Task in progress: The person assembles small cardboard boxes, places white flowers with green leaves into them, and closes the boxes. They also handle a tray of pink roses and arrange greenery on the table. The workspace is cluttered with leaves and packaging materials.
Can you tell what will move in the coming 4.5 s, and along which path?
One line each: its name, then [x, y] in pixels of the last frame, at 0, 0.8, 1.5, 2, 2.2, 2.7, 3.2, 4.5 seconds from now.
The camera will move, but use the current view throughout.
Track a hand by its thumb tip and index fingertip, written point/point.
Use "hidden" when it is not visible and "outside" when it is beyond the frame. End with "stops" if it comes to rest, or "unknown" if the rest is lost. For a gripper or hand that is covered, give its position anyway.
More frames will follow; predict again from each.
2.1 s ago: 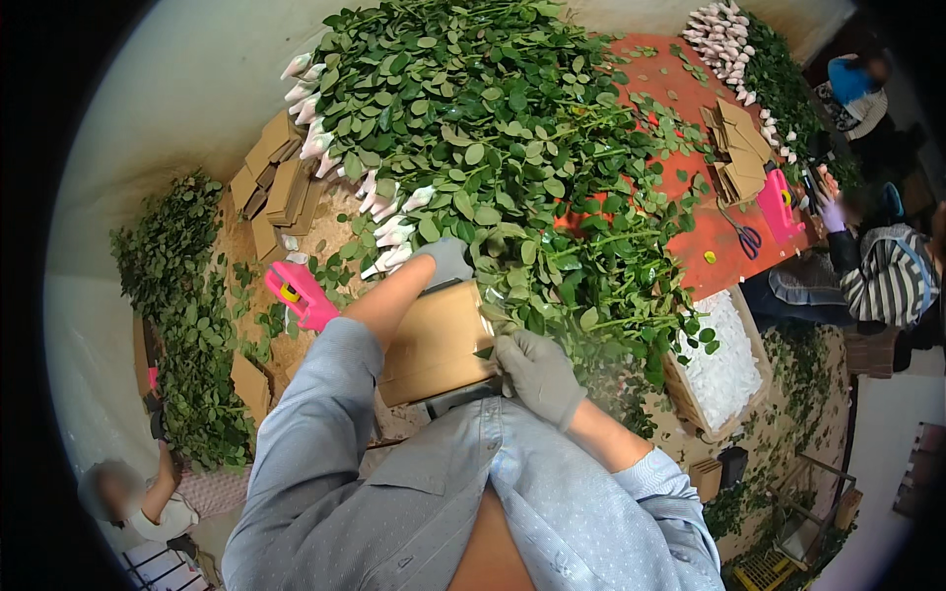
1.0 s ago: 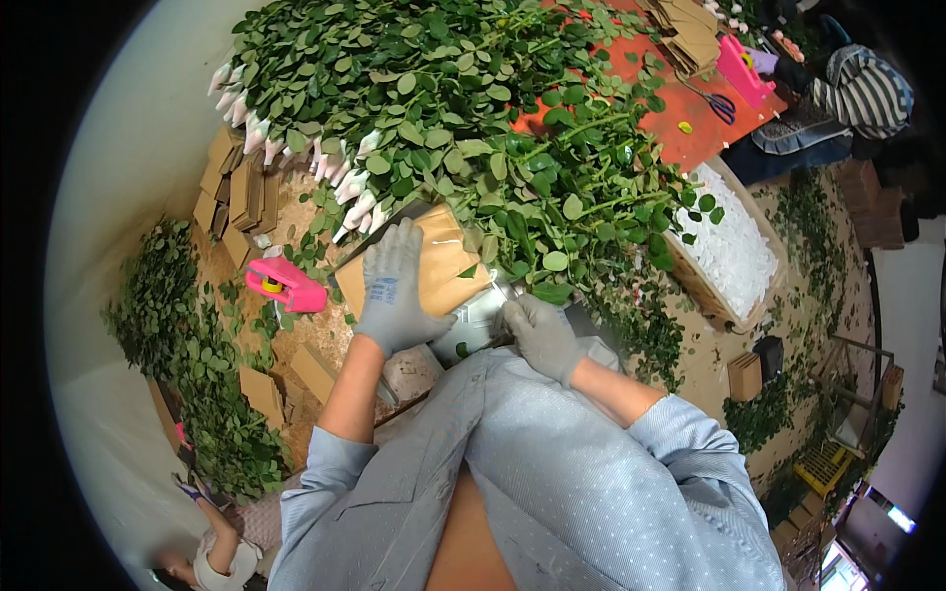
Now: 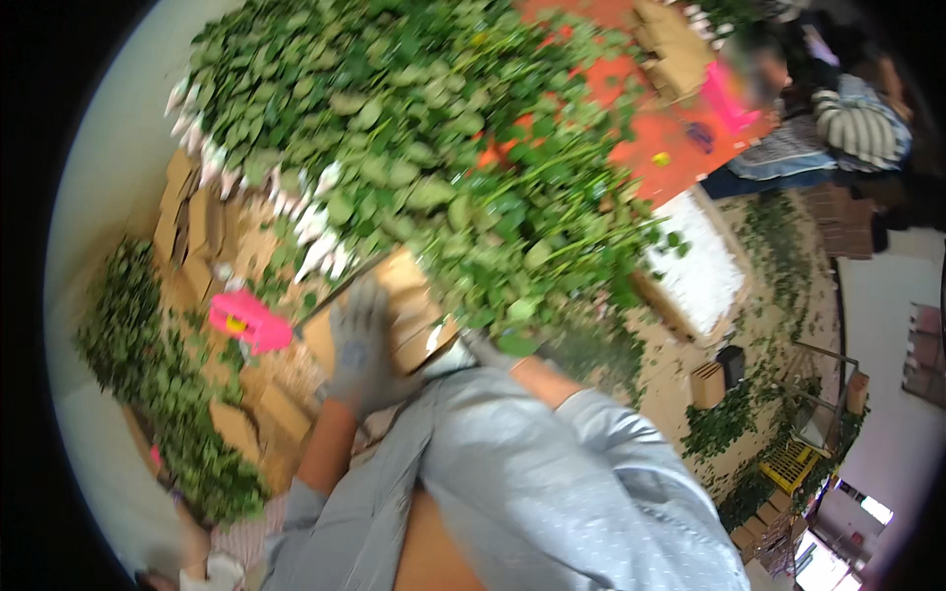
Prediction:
rose bouquet wrapped in brown cardboard: [417, 307] [415, 293] [396, 288] [389, 301] [408, 282] [404, 299] [661, 367] [668, 475]
left hand: [416, 373]/[382, 287] [395, 388]/[363, 332] [382, 371]/[358, 327] [332, 369]/[295, 351] [338, 346]/[316, 324] [341, 372]/[335, 338] [412, 533]/[399, 405] [654, 454]/[660, 427]
right hand: [465, 333]/[461, 317] [463, 315]/[470, 307] [472, 312]/[475, 303] [466, 311]/[460, 301] [468, 283]/[465, 274] [463, 278]/[460, 272] [733, 414]/[721, 371] unknown

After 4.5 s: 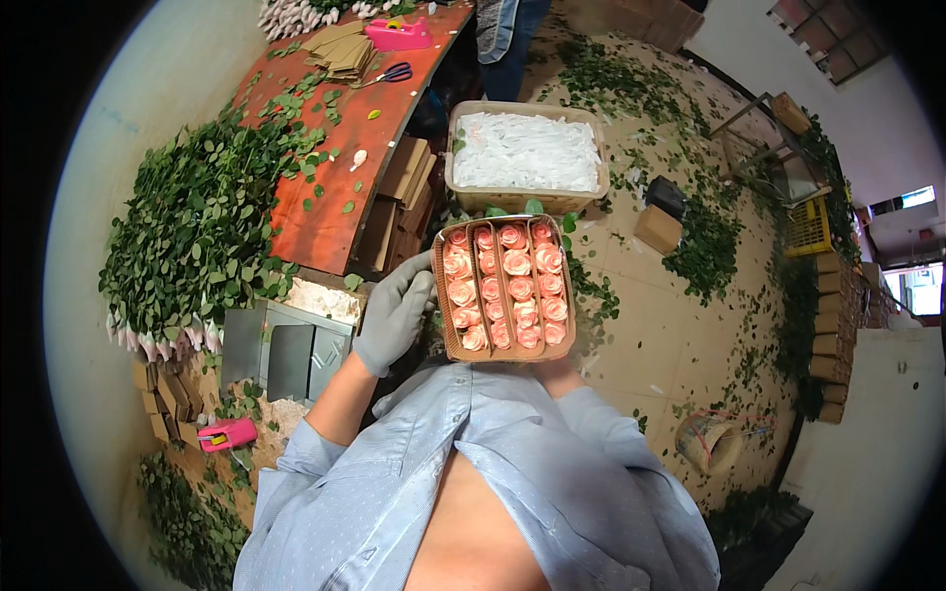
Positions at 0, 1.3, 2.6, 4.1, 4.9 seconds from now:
rose bouquet wrapped in brown cardboard: [506, 288] [506, 291] [483, 279] [536, 283] [577, 291]
left hand: [430, 275]/[443, 256] [458, 261]/[451, 252] [436, 292]/[428, 278] [496, 320]/[486, 310] [539, 317]/[530, 310]

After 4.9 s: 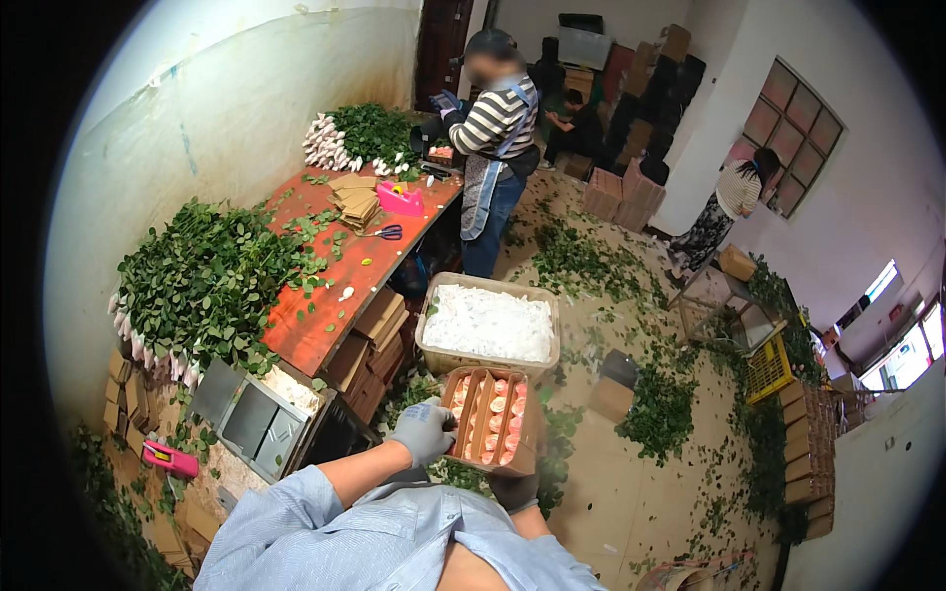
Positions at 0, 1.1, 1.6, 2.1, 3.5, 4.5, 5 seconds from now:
rose bouquet wrapped in brown cardboard: [495, 423] [582, 471] [622, 466] [629, 454] [590, 445] [600, 398] [600, 398]
left hand: [456, 433]/[450, 428] [481, 405]/[481, 406] [532, 392]/[529, 393] [583, 403]/[579, 402] [621, 386]/[630, 380] [556, 365]/[553, 357] [554, 424]/[541, 430]
right hand: [507, 461]/[504, 441] [574, 497]/[569, 500] [629, 498]/[619, 502] [615, 480]/[610, 486] [573, 478]/[576, 476] [604, 454]/[607, 466] [675, 434]/[674, 438]

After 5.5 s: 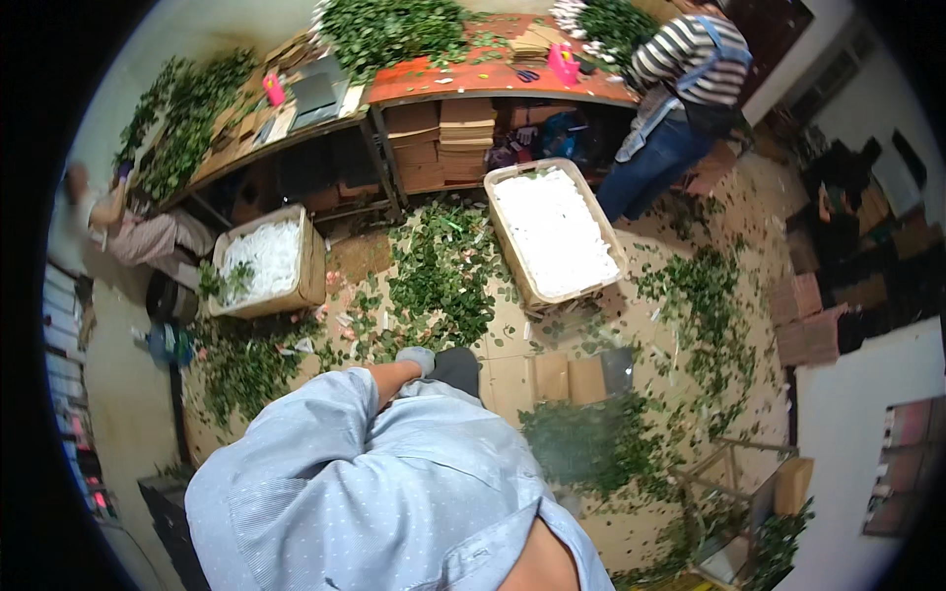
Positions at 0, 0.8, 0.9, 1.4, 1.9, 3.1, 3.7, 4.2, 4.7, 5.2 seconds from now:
left hand: [423, 365]/[420, 366] [323, 344]/[322, 346] [314, 325]/[314, 327] [304, 301]/[307, 308] [259, 171]/[258, 175] [361, 72]/[373, 49] [346, 55]/[355, 49] [352, 52]/[358, 47] [380, 16]/[385, 0] [362, 13]/outside
right hand: [584, 484]/[590, 479] [475, 335]/[480, 329] [450, 320]/[458, 315] [389, 172]/[395, 168] [398, 99]/[414, 89] [390, 100]/[405, 92] stops

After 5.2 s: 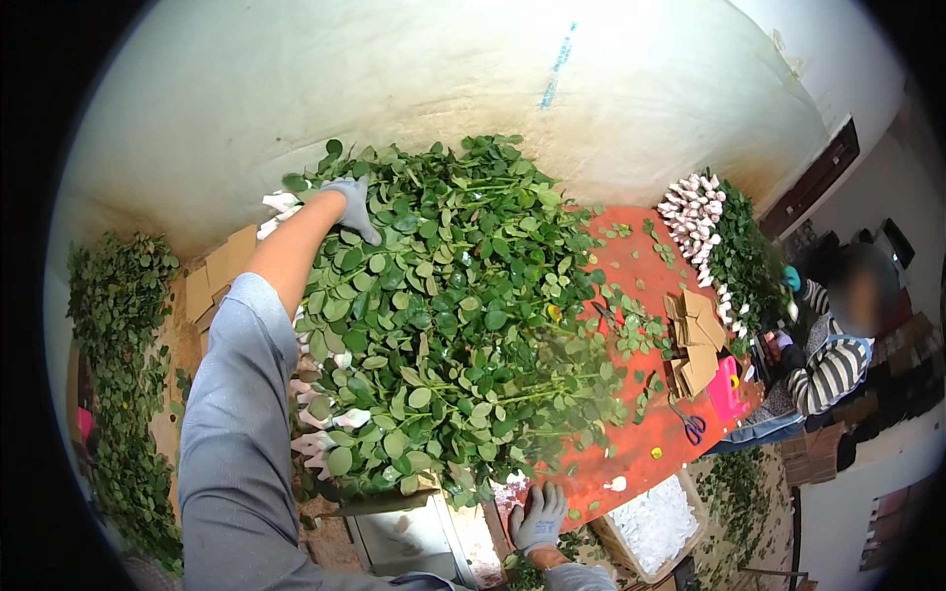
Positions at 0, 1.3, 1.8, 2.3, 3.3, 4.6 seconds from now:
leafy rose stem with white-sleeved bud: [402, 192] [435, 326] [438, 324] hidden hidden hidden
leafy rose stem with white-sleeved bud: hidden hidden [410, 239] [447, 406] [465, 378] hidden
leafy rose stem with white-sleeved bud: hidden hidden hidden hidden [423, 236] [444, 279]
left hand: [375, 243]/[365, 172] [387, 343]/[378, 314] [384, 262]/[377, 230] [413, 431]/[426, 389] [364, 274]/[369, 203] [406, 300]/[397, 236]

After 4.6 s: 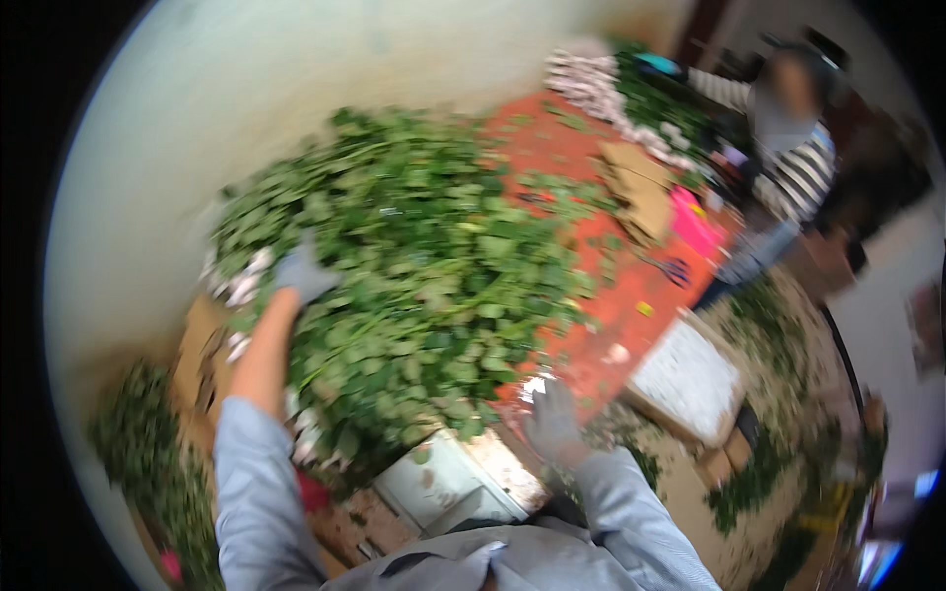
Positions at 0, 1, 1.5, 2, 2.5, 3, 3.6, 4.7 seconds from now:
leafy rose stem with white-sleeved bud: hidden [306, 194] [298, 217] [376, 305] hidden hidden hidden hidden
leafy rose stem with white-sleeved bud: hidden hidden hidden hidden [353, 264] [410, 321] [403, 283] hidden
left hand: [338, 278]/[307, 231] [293, 210]/[284, 189] [286, 224]/[287, 221] [340, 281]/[327, 212] [311, 304]/[302, 254] [379, 370]/[392, 333] [351, 337]/[374, 293] [444, 569]/[427, 551]

